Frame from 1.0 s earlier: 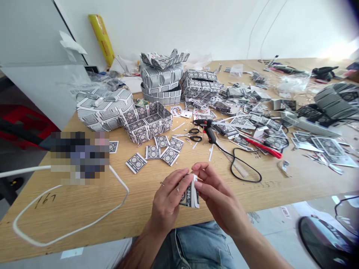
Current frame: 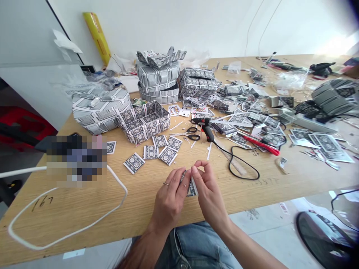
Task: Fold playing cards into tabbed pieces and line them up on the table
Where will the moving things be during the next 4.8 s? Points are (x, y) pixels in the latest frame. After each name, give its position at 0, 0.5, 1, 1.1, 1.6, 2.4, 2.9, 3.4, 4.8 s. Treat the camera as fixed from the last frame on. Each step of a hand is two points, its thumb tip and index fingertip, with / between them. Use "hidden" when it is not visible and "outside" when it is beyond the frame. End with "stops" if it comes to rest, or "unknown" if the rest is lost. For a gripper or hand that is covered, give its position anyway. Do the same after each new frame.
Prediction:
folded black-and-white playing card piece: (191, 187) (186, 183) (182, 181) (182, 180) (179, 185) (179, 186) (178, 184) (184, 183) (180, 181)
left hand: (183, 186)/(193, 171) (176, 185)/(188, 170) (180, 183)/(188, 171) (182, 182)/(188, 173) (186, 184)/(189, 192) (188, 182)/(193, 189) (187, 182)/(188, 195) (190, 182)/(193, 191) (189, 182)/(182, 170)
right hand: (194, 166)/(195, 170) (191, 174)/(194, 175) (189, 175)/(190, 175) (188, 178)/(186, 173) (189, 183)/(180, 179) (186, 183)/(181, 181) (187, 181)/(179, 182) (180, 185)/(178, 182) (184, 171)/(185, 171)

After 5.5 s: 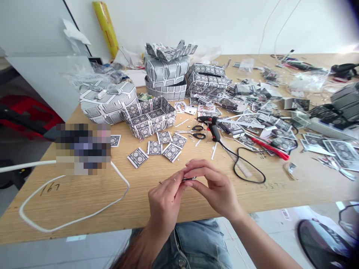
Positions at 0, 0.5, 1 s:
left hand: (184, 182)/(187, 171) (181, 178)/(185, 173) (177, 173)/(181, 178)
right hand: (187, 183)/(185, 178) (190, 176)/(190, 172) (190, 164)/(193, 178)

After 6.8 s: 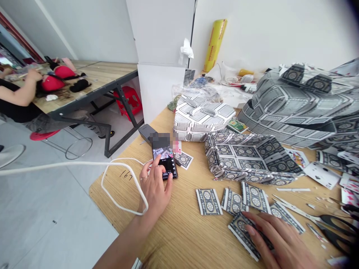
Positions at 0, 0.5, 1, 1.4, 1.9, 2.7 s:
left hand: (169, 174)/(166, 173) (172, 175)/(166, 171) (172, 174)/(167, 171) (170, 173)/(165, 171) (167, 171)/(161, 156) (168, 172)/(164, 155)

